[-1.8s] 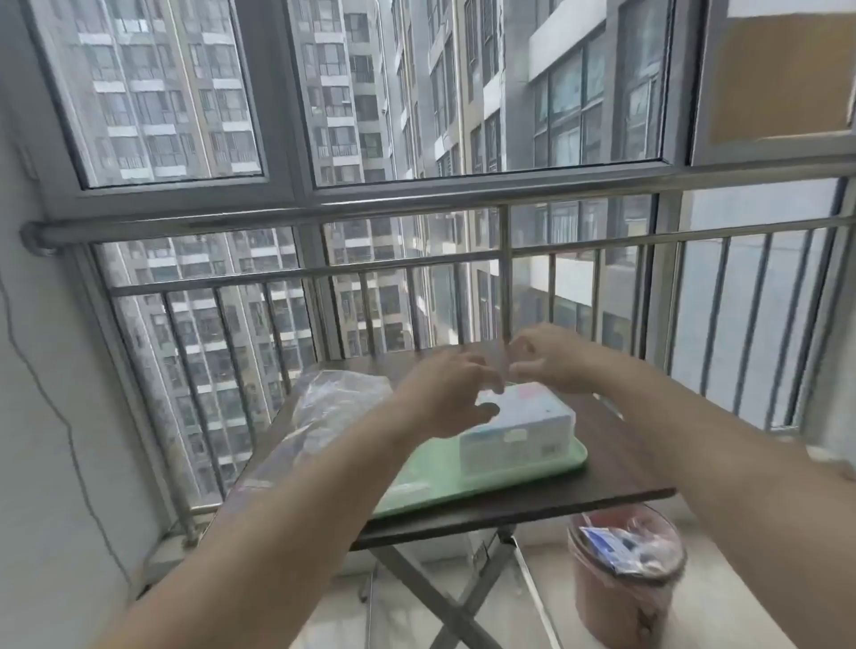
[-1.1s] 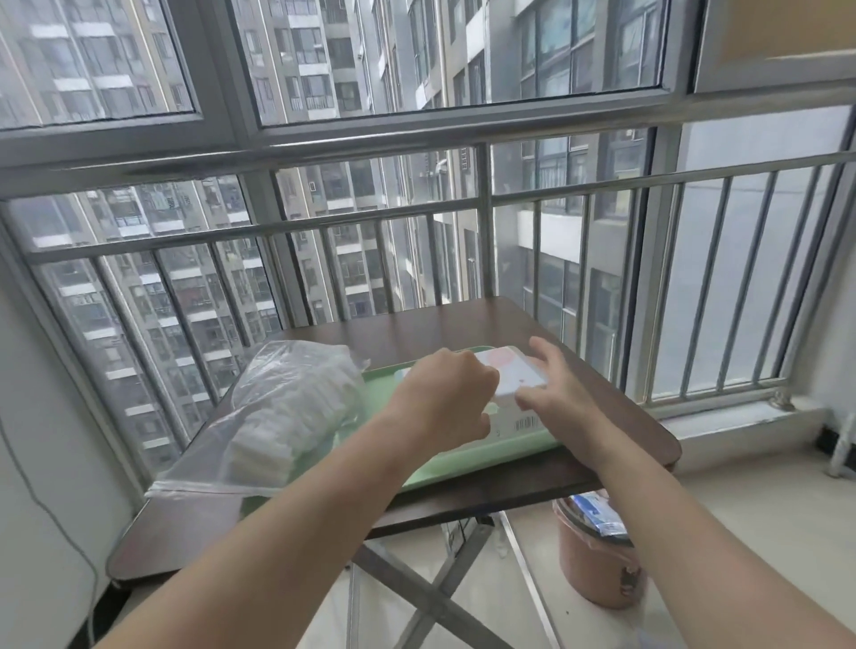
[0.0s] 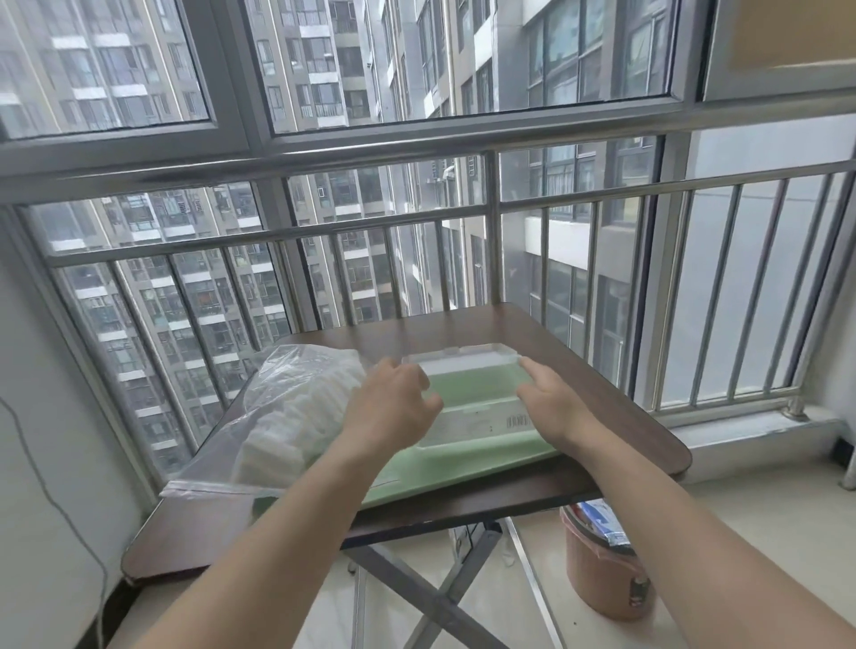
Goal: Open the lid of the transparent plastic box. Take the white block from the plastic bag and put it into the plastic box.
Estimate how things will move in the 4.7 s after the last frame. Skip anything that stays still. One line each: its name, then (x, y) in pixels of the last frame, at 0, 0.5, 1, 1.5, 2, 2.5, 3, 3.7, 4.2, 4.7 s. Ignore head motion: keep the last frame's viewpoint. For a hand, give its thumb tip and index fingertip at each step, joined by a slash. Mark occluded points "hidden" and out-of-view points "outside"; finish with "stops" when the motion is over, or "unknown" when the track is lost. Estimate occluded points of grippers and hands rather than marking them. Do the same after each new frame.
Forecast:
transparent plastic box with hinged lid: (471, 399) (381, 420) stops
clear plastic zip bag: (288, 419) (288, 419) (283, 408) (249, 402) (251, 394) (257, 397) (280, 399) (285, 409) (286, 400) (286, 396)
left hand: (435, 391)/(425, 381) (373, 426)/(376, 422) (272, 480)/(275, 481) (268, 419)/(281, 451) (281, 406)/(286, 418) (282, 411)/(287, 420) (278, 458)/(283, 468) (287, 440)/(284, 453) (311, 430)/(322, 439) (323, 431)/(320, 440)
right hand: (525, 382)/(508, 359) (433, 368)/(431, 358) (279, 489)/(286, 482) (286, 425)/(283, 428) (288, 422)/(303, 414) (287, 402)/(301, 408) (328, 324)/(333, 329) (307, 346)/(315, 328) (328, 420)/(348, 404) (342, 428)/(337, 404)

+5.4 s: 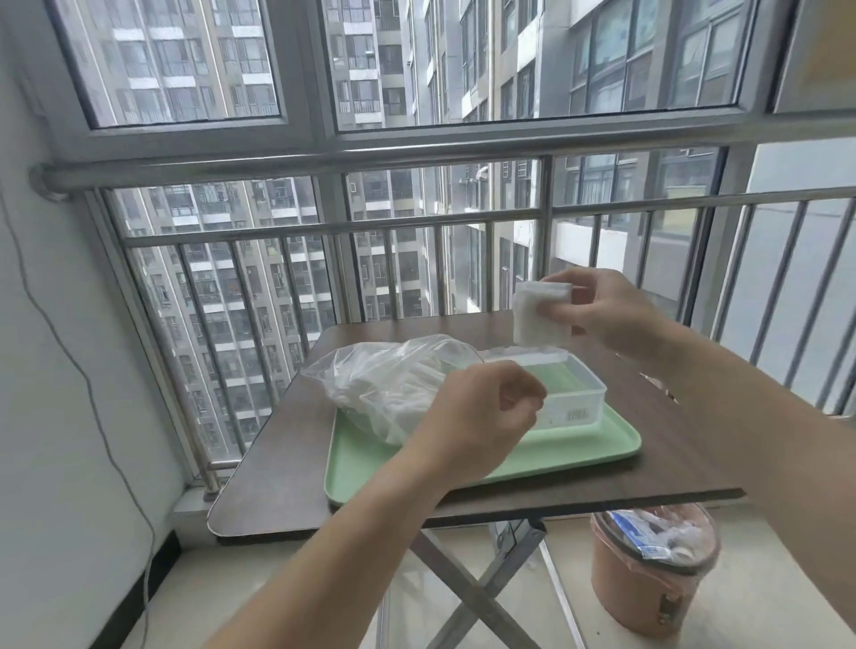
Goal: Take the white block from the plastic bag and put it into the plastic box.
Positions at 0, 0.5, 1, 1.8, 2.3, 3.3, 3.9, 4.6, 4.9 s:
clear plastic zip bag: (392, 384) (378, 385) (378, 385) (378, 385) (378, 385) (391, 388) (382, 379) (365, 391) (365, 391)
white cotton block: (540, 314) (511, 342) (501, 374) (482, 378) stops
white cotton block: hidden hidden hidden hidden hidden hidden (392, 439) (515, 337) (520, 369)
left hand: (529, 399)/(541, 397) (477, 382)/(461, 384) (493, 390)/(478, 396) (494, 388)/(470, 397) (440, 363)/(469, 351) (373, 364)/(379, 356) (374, 378)/(378, 369) (490, 379)/(486, 367) (483, 389)/(475, 401)
right hand: (538, 309)/(534, 292) (518, 337)/(514, 319) (507, 366)/(487, 360) (499, 368)/(479, 373) (499, 340)/(485, 342) (384, 428)/(372, 407) (396, 455)/(380, 408) (516, 345)/(520, 320) (508, 361)/(528, 357)

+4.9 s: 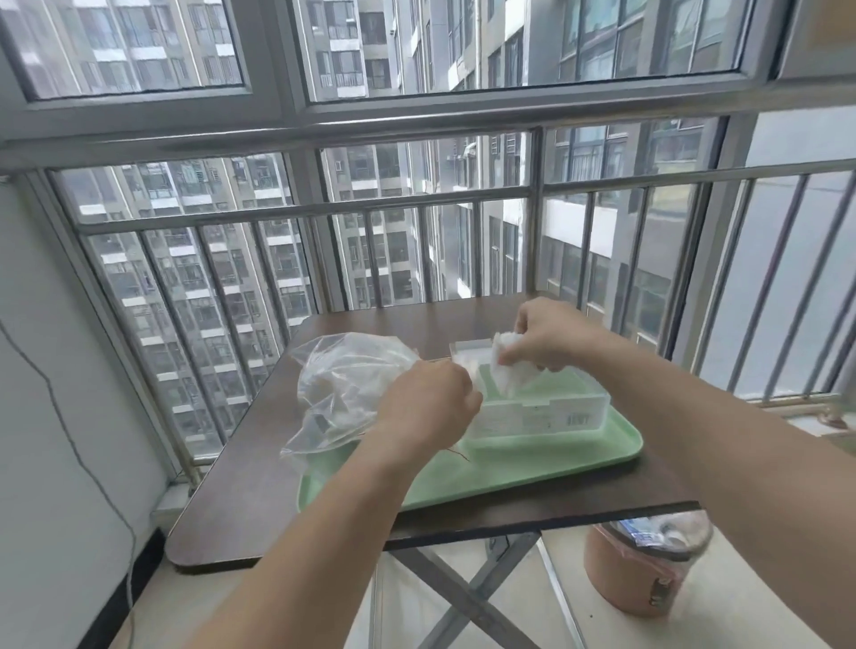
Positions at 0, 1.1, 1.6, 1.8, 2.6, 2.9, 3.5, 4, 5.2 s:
clear plastic zip bag: (348, 396) (348, 396) (371, 392) (373, 386) (381, 387) (367, 381) (357, 398) stops
white cotton block: (511, 364) (494, 377) stops
white cotton block: hidden hidden hidden hidden (361, 458) (511, 337) (528, 326) (541, 373) (518, 380)
left hand: (471, 390)/(462, 402) (469, 369)/(468, 369) (347, 371)/(362, 359) (345, 358)/(360, 344) (339, 387)/(391, 381) (441, 411)/(390, 432) (535, 395)/(482, 347) (521, 394)/(478, 341) (498, 339)/(504, 330)
right hand: (498, 357)/(520, 352) (503, 331)/(503, 339) (377, 446)/(344, 450) (368, 432)/(351, 407) (370, 461)/(364, 445) (514, 342)/(506, 335) (536, 326)/(516, 323) (550, 360)/(522, 368) (538, 341)/(528, 347)

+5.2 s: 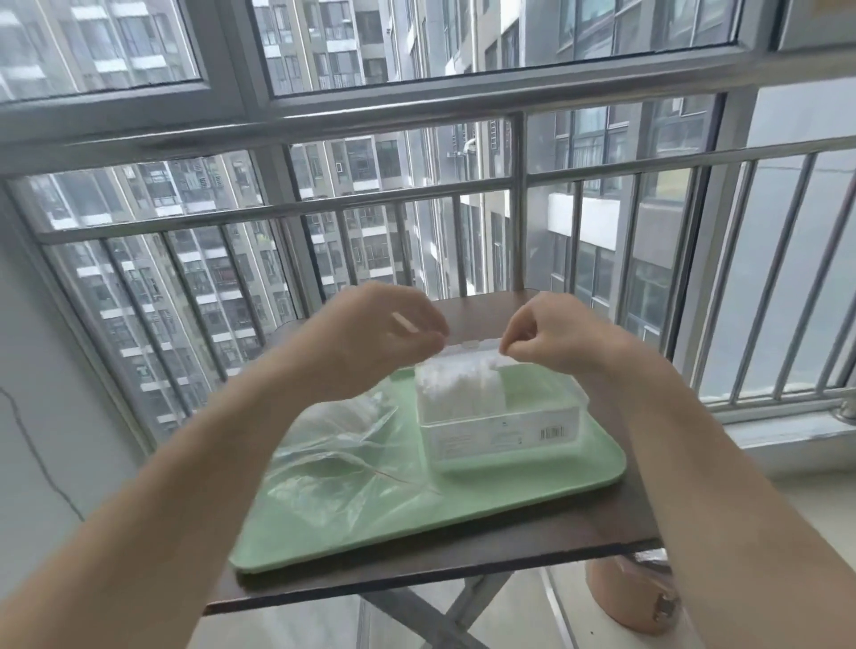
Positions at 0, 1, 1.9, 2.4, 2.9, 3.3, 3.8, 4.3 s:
clear plastic zip bag: (334, 439) (338, 397) (319, 425) (304, 403) (304, 403) (304, 403) (304, 403) (336, 401)
white cotton block: hidden hidden (292, 428) (515, 344) (530, 389) (510, 380) (511, 389) (511, 389)
left hand: (446, 350)/(454, 339) (281, 359)/(290, 351) (279, 393)/(299, 385) (425, 368)/(411, 377) (488, 398)/(493, 365) (502, 390)/(501, 344) (500, 358)/(503, 336) (301, 447)/(304, 414)
right hand: (508, 347)/(497, 355) (313, 438)/(295, 393) (316, 416)/(315, 382) (521, 336)/(527, 326) (519, 374)/(533, 352) (530, 351)/(516, 361) (546, 337)/(534, 342) (341, 465)/(302, 487)

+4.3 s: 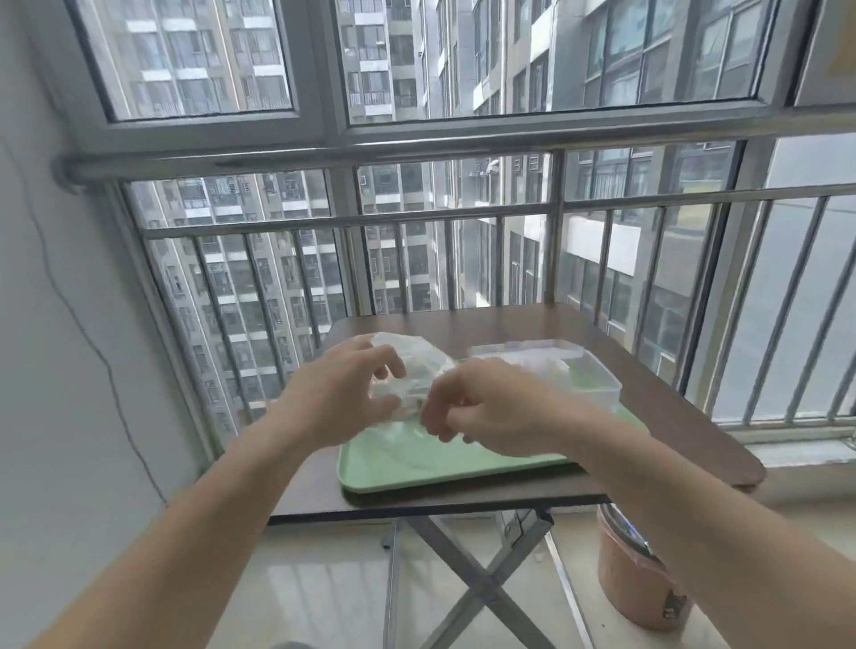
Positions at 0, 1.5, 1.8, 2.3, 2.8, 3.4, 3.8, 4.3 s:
clear plastic zip bag: (408, 379) (425, 369) (415, 376) (427, 388) (393, 390) stops
white cotton block: hidden hidden (425, 402) (577, 320) (587, 339) (572, 351) (559, 358) (560, 365)
left hand: (405, 399)/(406, 375) (391, 323)/(394, 320) (412, 341)/(412, 337) (441, 431)/(436, 426) (568, 364)/(549, 342) (557, 379)/(546, 363) (564, 381)/(552, 365) (565, 391)/(547, 377)
right hand: (449, 405)/(419, 420) (422, 380)/(412, 357) (422, 395)/(430, 391) (575, 313)/(583, 311) (596, 330)/(598, 328) (576, 349)/(584, 335) (580, 359)/(583, 338) (568, 344)/(580, 358)

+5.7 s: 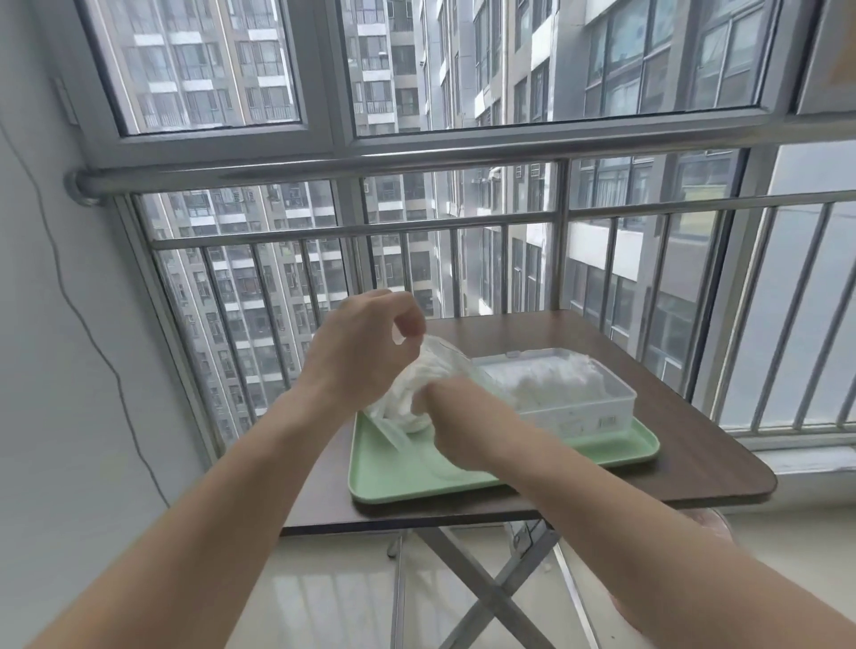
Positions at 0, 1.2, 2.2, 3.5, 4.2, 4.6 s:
transparent plastic box with hinged lid: (559, 397) (559, 397) (559, 397) (558, 410) stops
clear plastic zip bag: (421, 385) (432, 402) (431, 441) (396, 395) stops
white cotton block: hidden hidden (581, 360) (600, 358) (582, 365) (584, 367)
left hand: (412, 334)/(420, 334) (414, 339)/(420, 339) (472, 422)/(465, 425) (569, 403)/(564, 368) (551, 407)/(564, 381) (552, 408)/(565, 381)
right hand: (455, 415)/(427, 413) (402, 401)/(409, 395) (571, 358)/(561, 349) (599, 345)/(605, 358) (583, 370)/(598, 354) (577, 364)/(588, 366)

